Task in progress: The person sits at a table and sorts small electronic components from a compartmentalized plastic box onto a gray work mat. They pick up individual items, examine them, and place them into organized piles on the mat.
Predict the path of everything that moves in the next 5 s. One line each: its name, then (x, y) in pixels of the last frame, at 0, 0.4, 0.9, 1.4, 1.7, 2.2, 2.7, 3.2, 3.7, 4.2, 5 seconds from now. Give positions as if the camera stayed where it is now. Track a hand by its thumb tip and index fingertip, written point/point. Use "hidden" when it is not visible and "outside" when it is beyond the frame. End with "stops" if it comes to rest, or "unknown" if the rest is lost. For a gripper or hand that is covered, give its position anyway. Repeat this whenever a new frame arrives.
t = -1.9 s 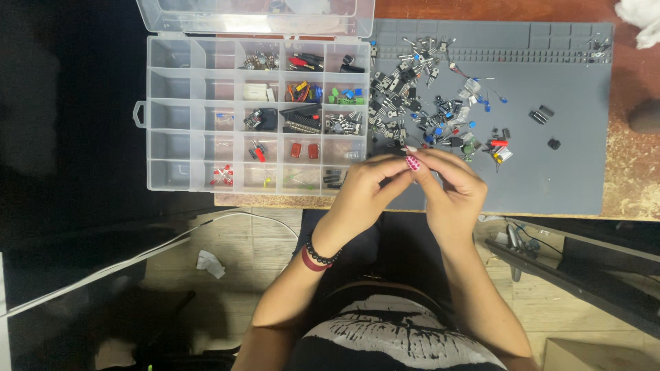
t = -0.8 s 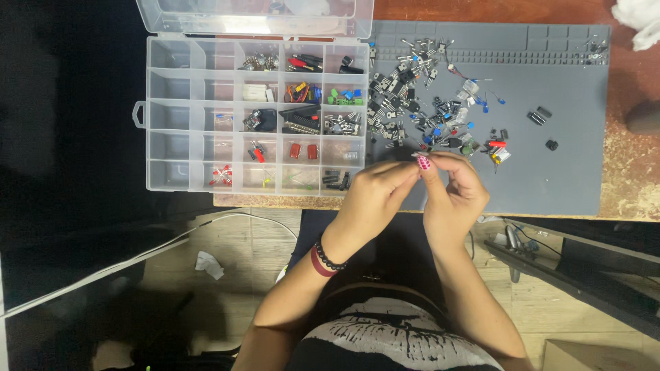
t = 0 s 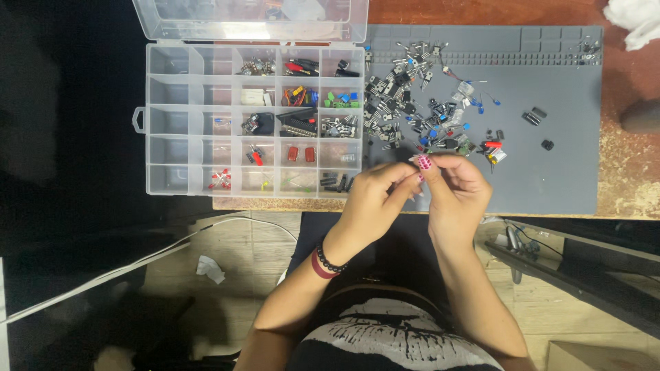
small LED with wire legs: (421, 170) (423, 170) (427, 169) (432, 169) (423, 159) (433, 156) (423, 160) (430, 162) (435, 165) (425, 163) (424, 168)
left hand: (422, 177)/(421, 186) (427, 180)/(425, 174) (428, 182)/(430, 168) (424, 182)/(433, 173) (415, 171)/(422, 168) (422, 177)/(428, 154) (414, 166)/(415, 157) (419, 169)/(418, 164) (433, 181)/(427, 159) (418, 174)/(417, 161) (416, 175)/(412, 169)
right hand: (422, 160)/(426, 161) (424, 156)/(428, 159) (430, 154)/(433, 156) (444, 154)/(439, 161) (431, 156)/(433, 157) (439, 162)/(419, 160) (427, 165)/(406, 164) (434, 164)/(415, 170) (440, 162)/(419, 166) (432, 168)/(413, 168) (429, 177)/(412, 177)

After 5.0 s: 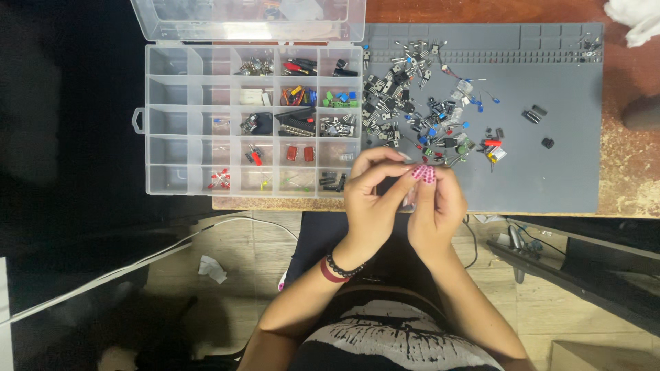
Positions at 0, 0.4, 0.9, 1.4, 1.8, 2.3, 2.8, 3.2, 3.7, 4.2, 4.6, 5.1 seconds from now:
left hand: (415, 174)/(411, 168) (418, 174)/(418, 165) (408, 165)/(420, 162) (418, 167)/(418, 154) (415, 164)/(420, 164) (421, 172)/(424, 164) (425, 173)/(428, 165) (418, 167)/(423, 163) (427, 175)/(430, 166) (414, 161)/(420, 160) (418, 164)/(422, 154) (408, 158)/(416, 163)
right hand: (428, 175)/(412, 175) (436, 175)/(414, 185) (432, 167)/(411, 177) (430, 159)/(421, 177) (430, 163)/(422, 185) (434, 162)/(426, 183) (430, 166)/(430, 187) (423, 166)/(423, 188) (426, 166)/(431, 190) (439, 164)/(424, 179) (440, 164)/(424, 170) (433, 169)/(417, 172)

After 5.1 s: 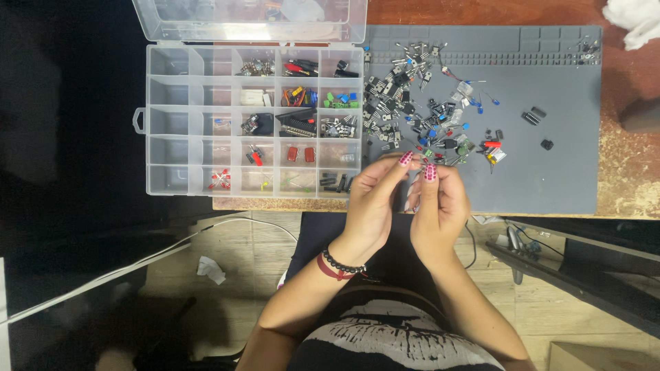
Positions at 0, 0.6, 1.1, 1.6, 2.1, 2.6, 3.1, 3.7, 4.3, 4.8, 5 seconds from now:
small LED with wire legs: (422, 168) (428, 164) (426, 166) (426, 162) (416, 170) (418, 160) (391, 170) (361, 157) (386, 146) (422, 146) (428, 146)
left hand: (408, 159)/(416, 165) (423, 172)/(422, 164) (419, 171)/(420, 166) (418, 169)/(418, 162) (408, 166)/(414, 164) (411, 169)/(411, 159) (383, 171)/(384, 162) (355, 164)/(353, 155) (378, 157)/(380, 146) (412, 156)/(419, 149) (418, 155)/(425, 148)
right hand: (433, 170)/(417, 173) (434, 171)/(416, 173) (431, 173)/(437, 161) (438, 169)/(415, 176) (426, 171)/(409, 177) (424, 168)/(411, 168) (403, 176)/(400, 173) (416, 146)/(414, 149) (475, 132)/(482, 132) (503, 104)/(515, 98) (502, 101)/(510, 102)

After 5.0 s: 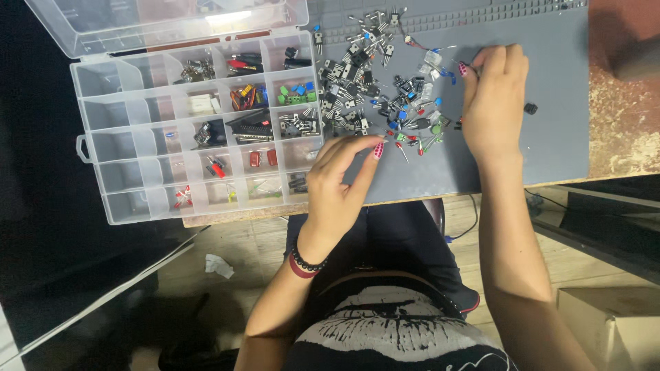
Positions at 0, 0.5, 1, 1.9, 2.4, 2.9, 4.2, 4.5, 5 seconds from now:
small LED with wire legs: (384, 140) (372, 133) hidden hidden hidden hidden hidden hidden hidden
blue LED with wire legs: (472, 68) (480, 55) (356, 99) (349, 104) (360, 107) (353, 109) (359, 107) (358, 115) (361, 117)
left hand: (374, 152)/(381, 143) (363, 146)/(369, 135) (341, 110)/(338, 96) (343, 112)/(343, 119) (338, 114)/(352, 124) (340, 116)/(346, 136) (344, 114)/(355, 110) (336, 111)/(352, 106) (350, 123)/(358, 109)
right hand: (471, 68)/(479, 68) (493, 57)/(488, 59) (369, 87)/(367, 113) (356, 105)/(353, 120) (374, 108)/(360, 120) (365, 117)/(356, 119) (371, 106)/(352, 109) (371, 113)/(349, 120) (375, 118)/(357, 126)

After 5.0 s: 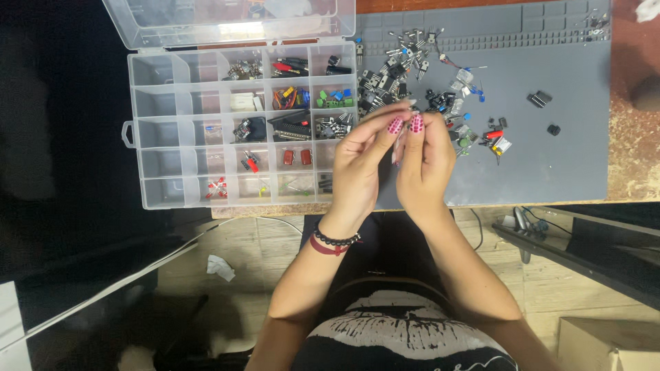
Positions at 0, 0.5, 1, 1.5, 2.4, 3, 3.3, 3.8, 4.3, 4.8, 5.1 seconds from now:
blue LED with wire legs: (406, 122) (405, 132) (405, 136) (398, 144) (395, 155) (399, 138) (394, 139) (402, 146) (401, 142) stops
left hand: (398, 125)/(406, 113) (391, 123)/(405, 118) (395, 129)/(407, 122) (386, 131)/(401, 133) (404, 163)/(399, 149) (400, 148)/(400, 136) (397, 149)/(394, 137) (402, 154)/(388, 105) (400, 149)/(390, 105) (398, 147)/(385, 126) (400, 148)/(398, 138)
right hand: (421, 122)/(400, 130) (419, 129)/(395, 139) (408, 124)/(408, 150) (391, 134)/(404, 157) (400, 157)/(398, 138) (394, 143)/(398, 127) (393, 146)/(398, 132) (407, 140)/(402, 131) (413, 133)/(401, 137) (405, 135)/(407, 131) (413, 128)/(412, 132)

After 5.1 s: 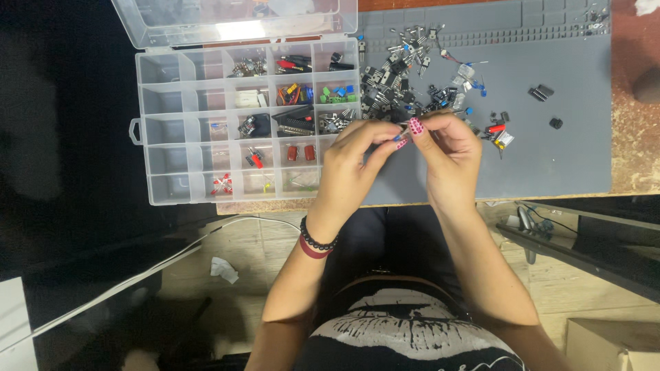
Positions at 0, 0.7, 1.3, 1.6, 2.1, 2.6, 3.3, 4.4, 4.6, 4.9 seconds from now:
blue LED with wire legs: (399, 137) (402, 128) (399, 129) (391, 128) (400, 129) (409, 131) (378, 123) (404, 137) (409, 138) (413, 136)
left hand: (403, 142)/(400, 132) (393, 135)/(403, 136) (389, 132)/(394, 132) (379, 128)/(385, 133) (389, 132)/(396, 140) (399, 140)/(399, 116) (381, 131)/(384, 119) (397, 142)/(402, 138) stops
right hand: (415, 124)/(414, 127) (414, 125)/(403, 134) (400, 131)/(397, 148) (425, 126)/(405, 138) (411, 134)/(396, 144) (417, 126)/(402, 137) (421, 131)/(413, 132) (409, 130)/(403, 125) (411, 130)/(398, 129) (418, 131)/(402, 127)

